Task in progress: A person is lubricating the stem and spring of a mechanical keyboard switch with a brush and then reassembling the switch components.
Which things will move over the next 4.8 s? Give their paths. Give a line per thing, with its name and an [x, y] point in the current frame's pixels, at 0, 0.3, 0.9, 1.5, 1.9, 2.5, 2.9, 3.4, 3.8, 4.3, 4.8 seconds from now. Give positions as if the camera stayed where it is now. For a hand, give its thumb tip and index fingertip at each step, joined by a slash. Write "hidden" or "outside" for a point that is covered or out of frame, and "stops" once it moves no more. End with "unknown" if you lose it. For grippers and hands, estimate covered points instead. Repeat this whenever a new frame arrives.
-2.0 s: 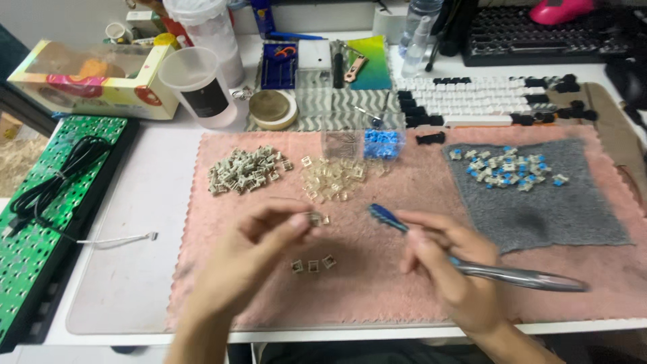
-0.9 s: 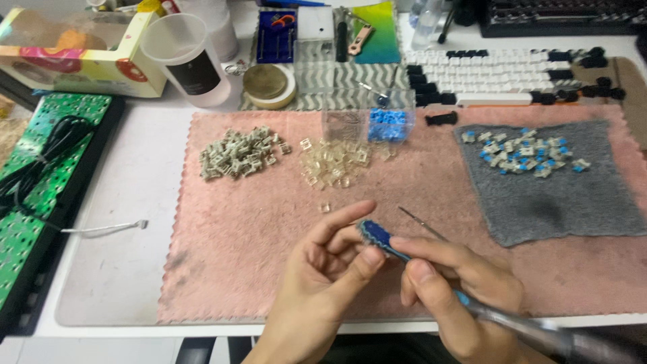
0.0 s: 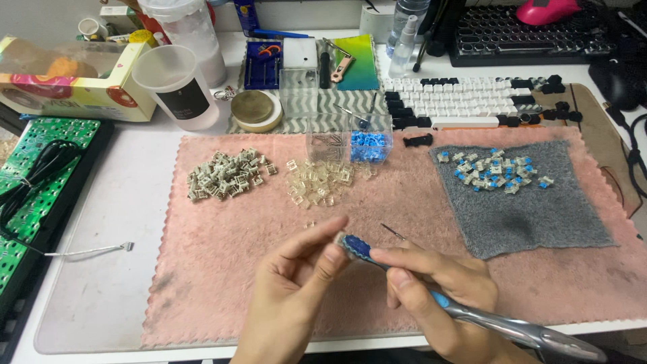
blue and silver toothbrush: [461, 310] [459, 314] [467, 318] [454, 325] [454, 319] [445, 284] [438, 281] [438, 279] [440, 281] [438, 283] [481, 305]
beige switch bottom housing: [341, 241] [343, 247] [344, 268] [343, 265] [342, 263] [284, 269] [294, 263] stops
beige switch bottom housing: hidden hidden hidden hidden hidden hidden hidden hidden [186, 191] [309, 233] [358, 266]
left hand: [341, 253]/[345, 223] [347, 260]/[351, 249] [354, 285]/[348, 260] [360, 298]/[344, 271] [347, 279]/[344, 261] [291, 288]/[274, 266] [310, 288]/[286, 266] [208, 218]/[192, 195] [187, 206]/[187, 182] [310, 237]/[310, 214] [367, 285]/[342, 225]
right hand: [397, 275]/[374, 253] [396, 279]/[375, 256] [398, 291]/[376, 271] [389, 300]/[369, 280] [396, 290]/[378, 270] [394, 250]/[383, 237] [392, 246]/[382, 234] [391, 247]/[379, 236] [391, 248]/[378, 236] [389, 254]/[374, 237] [423, 267]/[408, 244]

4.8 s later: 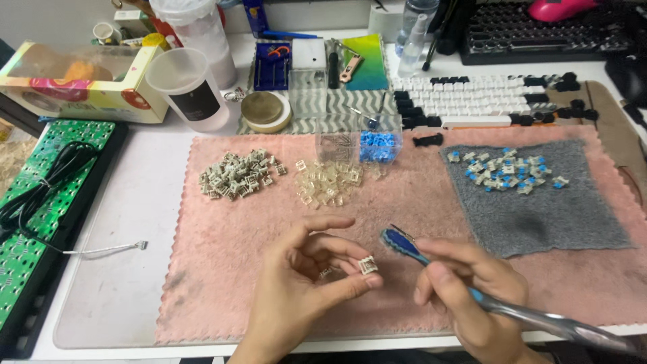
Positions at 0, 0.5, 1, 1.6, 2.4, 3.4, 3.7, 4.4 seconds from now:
blue and silver toothbrush: [493, 305] [482, 316] [478, 313] [478, 314] [469, 311] [475, 310] [468, 313] [463, 282]
beige switch bottom housing: [368, 265] [379, 292] [372, 290] [371, 277] [370, 261] hidden hidden hidden
left hand: [376, 285]/[352, 224] [378, 306]/[356, 228] [369, 300]/[354, 228] [369, 276]/[370, 257] [379, 285]/[384, 260] [373, 269]/[386, 253] [372, 268]/[379, 250] [302, 247]/[308, 229]
right hand: [433, 267]/[418, 244] [410, 295]/[388, 282] [406, 297]/[383, 281] [404, 285]/[384, 268] [407, 278]/[393, 259] [414, 279]/[395, 258] [411, 280]/[396, 259] [409, 250]/[401, 233]

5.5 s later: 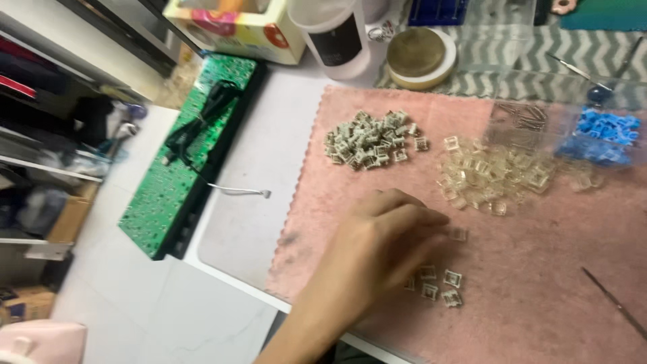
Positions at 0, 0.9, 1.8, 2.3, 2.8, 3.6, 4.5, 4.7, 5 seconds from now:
clear switch top housing: [458, 234] outside outside hidden hidden hidden hidden hidden outside
left hand: [448, 239]/[446, 223] outside/[646, 330] outside/[588, 308] outside/[575, 304] outside outside outside outside outside
right hand: [594, 252]/[616, 268] outside outside outside outside outside outside outside outside

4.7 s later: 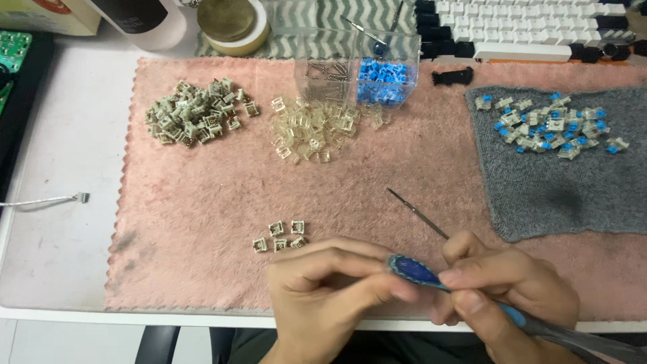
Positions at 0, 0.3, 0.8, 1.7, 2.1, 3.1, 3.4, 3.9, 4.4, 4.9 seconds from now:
blue and silver toothbrush: [530, 325] [526, 319] [518, 291] [511, 291] [512, 292] [566, 354] [540, 350] [532, 351] [552, 347] [529, 355]
clear switch top housing: hidden [391, 264] [361, 248] [322, 228] stops
clear switch top housing: hidden hidden hidden [293, 152] [324, 180] [416, 268] [419, 279] [424, 298] [418, 267] [406, 271]
left hand: [409, 283]/[396, 278] [405, 285]/[392, 278] [329, 237]/[331, 223] [288, 160]/[287, 156] [272, 176]/[258, 148] [407, 285]/[389, 219] [411, 299]/[387, 215] [420, 311]/[379, 210] [410, 286]/[415, 243] [403, 289]/[413, 259]
right hand: [462, 298]/[449, 279] [462, 284]/[450, 270] [456, 248]/[445, 239] [450, 256]/[436, 244] [448, 254]/[435, 244] [500, 306]/[486, 280] [471, 302]/[456, 285] [468, 306]/[454, 286] [498, 299]/[485, 272] [470, 311]/[455, 288]

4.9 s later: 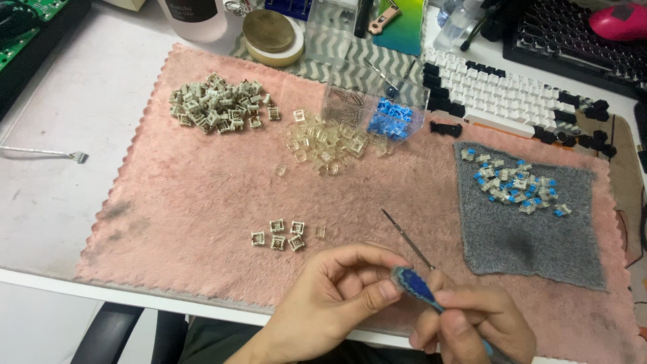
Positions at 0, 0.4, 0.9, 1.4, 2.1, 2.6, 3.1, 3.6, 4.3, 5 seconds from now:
blue and silver toothbrush: [496, 355] [501, 349] [496, 352] [497, 359] [487, 354] [485, 331] [479, 327] [480, 326] [504, 349] [519, 347]
clear switch top housing: [397, 277] [402, 282] [401, 275] [398, 274] [359, 281] [344, 247] [336, 230] stops
left hand: [394, 292]/[404, 267] [399, 295]/[404, 271] [397, 294]/[399, 263] [397, 295]/[375, 285] [382, 300]/[360, 269] [348, 255]/[342, 250] [338, 242]/[330, 199] [284, 175]/[283, 138] [416, 312]/[410, 221] [423, 318]/[389, 193]
right hand: [451, 316]/[438, 296] [458, 307]/[444, 287] [453, 307]/[443, 291] [455, 313]/[444, 291] [438, 315]/[429, 298] [440, 283]/[430, 273] [435, 282]/[425, 269] [434, 279]/[424, 267] [452, 318]/[438, 298] [452, 319]/[436, 307]

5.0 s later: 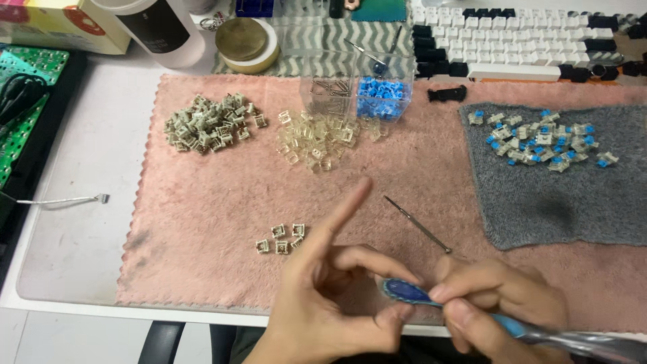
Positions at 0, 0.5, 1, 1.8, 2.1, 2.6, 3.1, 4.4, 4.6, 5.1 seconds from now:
blue and silver toothbrush: [531, 335] [524, 332] [568, 329] [533, 346] [551, 345] [536, 341] [535, 339] [511, 301] stops
clear switch top housing: hidden hidden [403, 263] [409, 269] [411, 271] hidden hidden [338, 240] stops
left hand: [413, 313]/[369, 183] [418, 313]/[373, 185] [405, 280]/[402, 223] [421, 288]/[411, 258] [420, 292]/[411, 261] [425, 299]/[413, 274] [433, 308]/[428, 284] [313, 174]/[315, 156] [295, 176]/[311, 160] [290, 176]/[303, 161]
right hand: [454, 308]/[435, 297] [452, 304]/[436, 292] [495, 294]/[477, 278] [482, 310]/[460, 277] [487, 309]/[462, 283] [475, 312]/[452, 287] [474, 302]/[455, 282] [448, 261]/[429, 245] stops

